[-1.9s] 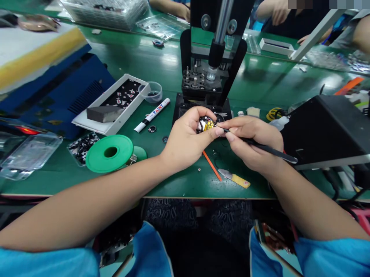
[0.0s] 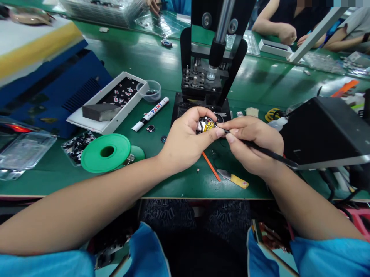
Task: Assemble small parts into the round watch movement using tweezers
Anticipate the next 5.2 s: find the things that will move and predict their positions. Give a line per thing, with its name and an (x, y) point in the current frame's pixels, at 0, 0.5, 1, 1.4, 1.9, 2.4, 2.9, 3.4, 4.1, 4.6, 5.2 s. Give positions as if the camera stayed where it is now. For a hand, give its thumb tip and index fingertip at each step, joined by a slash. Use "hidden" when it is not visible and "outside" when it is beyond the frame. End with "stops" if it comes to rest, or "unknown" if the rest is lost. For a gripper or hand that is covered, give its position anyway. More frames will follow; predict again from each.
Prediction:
black tweezers: (259, 148) (261, 147) (258, 149) (257, 149) (259, 144) (262, 132) (257, 135) (260, 133) (261, 132) (258, 141) (259, 140)
left hand: (235, 135)/(216, 121) (236, 136)/(216, 120) (236, 135)/(216, 122) (233, 133)/(215, 122) (234, 133)/(214, 119) (232, 134)/(214, 116) (230, 134)/(214, 118) (225, 131)/(215, 117) (226, 129)/(216, 112) (233, 130)/(215, 121) (230, 129)/(214, 120)
right hand: (225, 140)/(228, 147) (226, 140)/(230, 148) (224, 140)/(230, 148) (225, 140)/(227, 147) (227, 137)/(229, 139) (228, 132)/(233, 123) (227, 132)/(229, 132) (230, 128)/(233, 130) (226, 132)/(230, 129) (225, 136)/(227, 137) (225, 136)/(229, 138)

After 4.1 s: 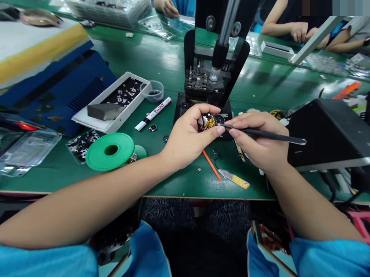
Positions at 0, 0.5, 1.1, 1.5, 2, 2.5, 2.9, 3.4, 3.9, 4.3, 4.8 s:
black tweezers: (262, 133) (259, 141) (261, 141) (260, 141) (259, 142) (258, 142) (259, 142) (260, 143) (261, 142) (260, 143) (258, 145)
left hand: (227, 130)/(218, 113) (235, 131)/(217, 121) (232, 129)/(216, 121) (229, 131)/(216, 121) (230, 129)/(215, 120) (235, 132)/(215, 120) stops
right hand: (228, 132)/(232, 130) (227, 136)/(229, 137) (227, 136)/(231, 138) (227, 136)/(231, 139) (226, 137)/(228, 139) (226, 137)/(229, 139) (227, 136)/(228, 139) (228, 137)/(230, 140) (227, 138)/(228, 141) (227, 137)/(228, 141) (226, 138)/(224, 142)

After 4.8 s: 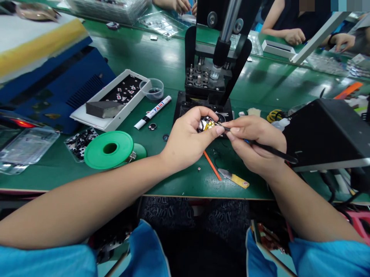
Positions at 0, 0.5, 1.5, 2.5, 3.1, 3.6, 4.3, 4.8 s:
round watch movement: (208, 123) (208, 123) (209, 121) (210, 121) (212, 123) (211, 117) (212, 119) (215, 127)
black tweezers: (259, 145) (259, 145) (260, 136) (254, 142) (247, 146) (256, 143) (251, 148) (249, 143)
left hand: (239, 131)/(217, 121) (237, 131)/(217, 121) (233, 129)/(218, 114) (218, 123)/(218, 114) (221, 123)/(215, 112) (218, 121)/(216, 108) (219, 121)/(214, 110) (225, 126)/(218, 117)
right hand: (227, 137)/(225, 141) (227, 137)/(226, 142) (231, 132)/(232, 132) (229, 133)/(224, 136) (228, 133)/(222, 137) (230, 134)/(229, 136) (228, 135)/(221, 139) (230, 133)/(223, 133)

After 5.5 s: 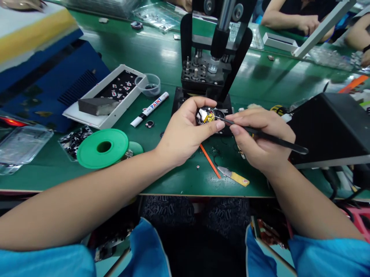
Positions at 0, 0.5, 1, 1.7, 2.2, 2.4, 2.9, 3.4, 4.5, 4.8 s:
round watch movement: (206, 117) (206, 118) (206, 116) (210, 119) (211, 120) (211, 120) (213, 128) (212, 130) stops
black tweezers: (261, 134) (256, 140) (267, 129) (267, 111) (265, 108) (270, 107) (244, 122) (240, 125) (245, 125) (245, 126)
left hand: (229, 125)/(215, 106) (234, 124)/(215, 112) (229, 122)/(215, 108) (222, 124)/(215, 111) (222, 124)/(218, 115) (222, 125)/(218, 117) (219, 131)/(218, 130) (212, 132)/(218, 133) (213, 133)/(220, 136) (214, 133)/(220, 137)
right hand: (229, 128)/(230, 125) (225, 131)/(222, 135) (238, 122)/(238, 120) (251, 104)/(243, 107) (247, 106)/(245, 107) (256, 99)/(249, 114) (220, 128)/(224, 127) (222, 134)/(224, 131) (224, 132)/(228, 137) (224, 132)/(228, 136)

